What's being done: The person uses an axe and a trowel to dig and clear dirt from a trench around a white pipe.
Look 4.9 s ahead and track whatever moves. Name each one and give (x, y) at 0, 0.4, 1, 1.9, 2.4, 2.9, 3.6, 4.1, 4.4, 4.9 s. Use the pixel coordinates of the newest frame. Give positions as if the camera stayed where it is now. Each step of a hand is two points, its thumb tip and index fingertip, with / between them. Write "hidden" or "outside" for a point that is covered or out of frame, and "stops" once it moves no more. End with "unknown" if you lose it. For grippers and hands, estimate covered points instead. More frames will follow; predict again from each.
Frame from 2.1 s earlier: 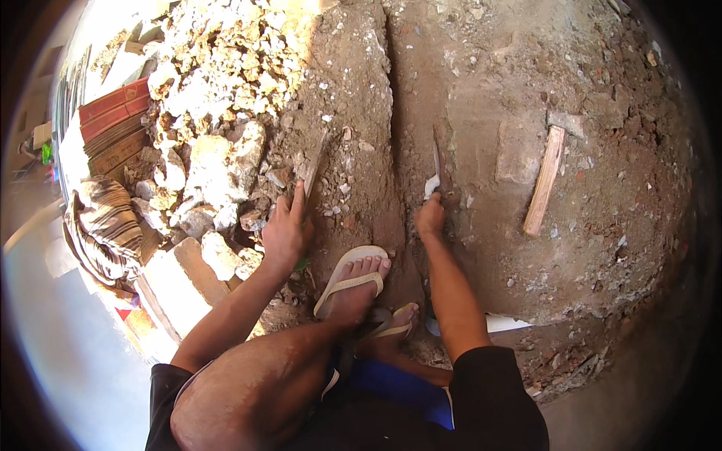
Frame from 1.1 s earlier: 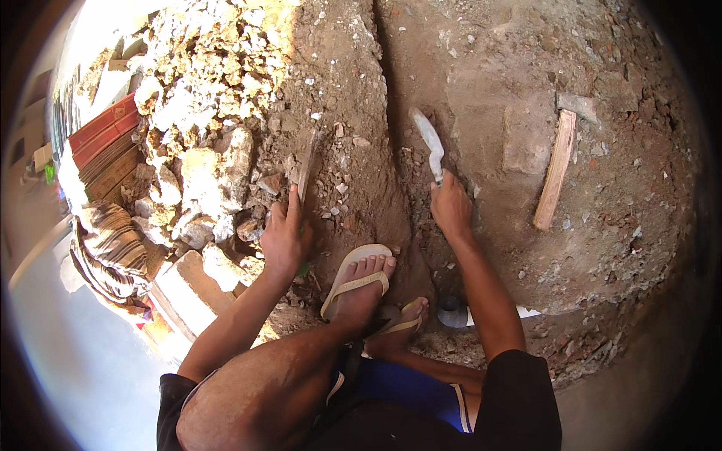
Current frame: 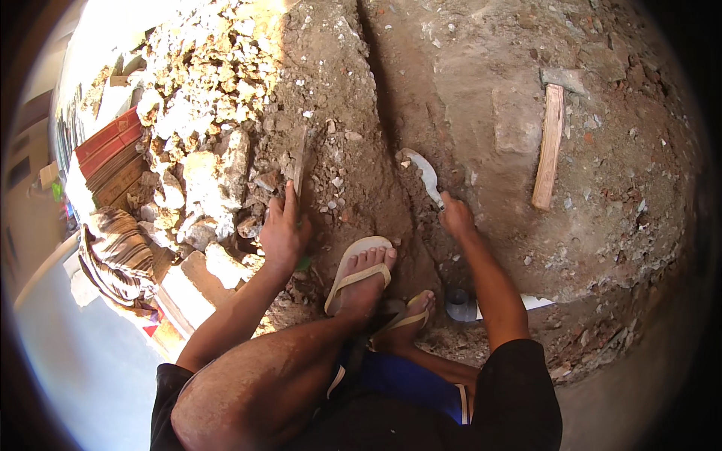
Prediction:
metal trowel with dark handle: (430, 180) (443, 210) (446, 214) (456, 206) (433, 222) (430, 188) (442, 178) (422, 162) (440, 147) (421, 112)
right hand: (442, 212)/(445, 202) (443, 234)/(447, 225) (445, 239)/(454, 236) (444, 242)/(453, 235) (429, 249)/(442, 230) (427, 216)/(438, 196) (448, 206)/(456, 189) (418, 188)/(431, 180) (427, 169)/(441, 162) (423, 139)/(432, 132)

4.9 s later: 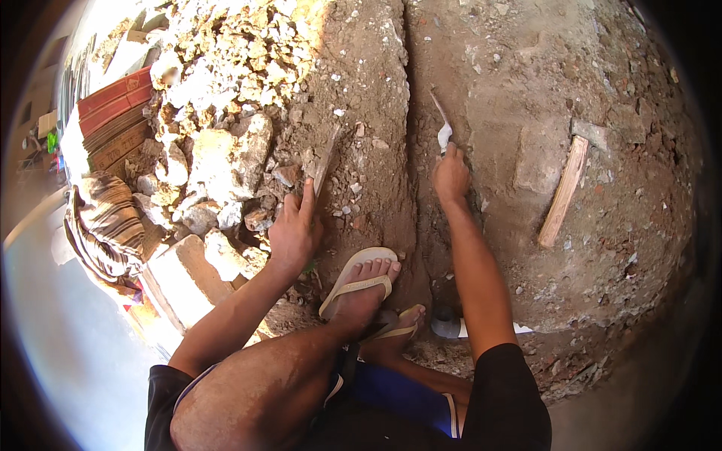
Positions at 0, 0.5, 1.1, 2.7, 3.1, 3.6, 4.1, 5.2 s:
metal trowel with dark handle: (444, 132) (450, 142) (432, 170) (554, 184) (620, 220) (620, 231) stops
wooden-handled axe-like hammer: (569, 185) (569, 185) (569, 185) (569, 185) (569, 185) (578, 179) hidden (415, 400)
left hand: (314, 219)/(310, 182) (315, 219)/(311, 181) (317, 215)/(313, 178) (312, 213)/(308, 172) (312, 207)/(307, 168) (314, 207)/(310, 170) (308, 209)/(303, 173) (292, 206)/(291, 171)
right hand: (442, 160)/(452, 154) (442, 169)/(451, 166) (429, 200)/(435, 192) (531, 212)/(531, 201) (606, 242)/(616, 234) (564, 187)/(579, 185) unknown

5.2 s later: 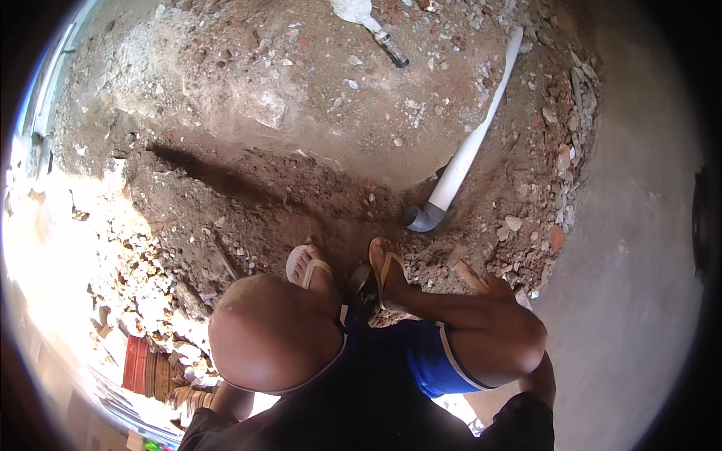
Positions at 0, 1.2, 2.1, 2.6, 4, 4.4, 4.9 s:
wooden-handled axe-like hammer: (478, 284) hidden (467, 258) hidden (423, 342) (490, 333) (521, 256)
metal chisel with green hand guard: (229, 265) hidden (165, 168) (293, 168) (313, 156) (385, 181) (391, 180)
left hand: (243, 297)/(218, 287) (203, 333)/(189, 322) (211, 161)/(198, 148) (308, 185)/(287, 171) (346, 160)/(336, 157) (391, 197)/(390, 179) (388, 194)/(387, 179)
right hand: (477, 290)/(484, 280) (452, 250)/(453, 241) (461, 275)/(461, 268) (429, 336)/(433, 334) (419, 343)/(420, 345) (487, 327)/(483, 331) (497, 255)/(500, 251)

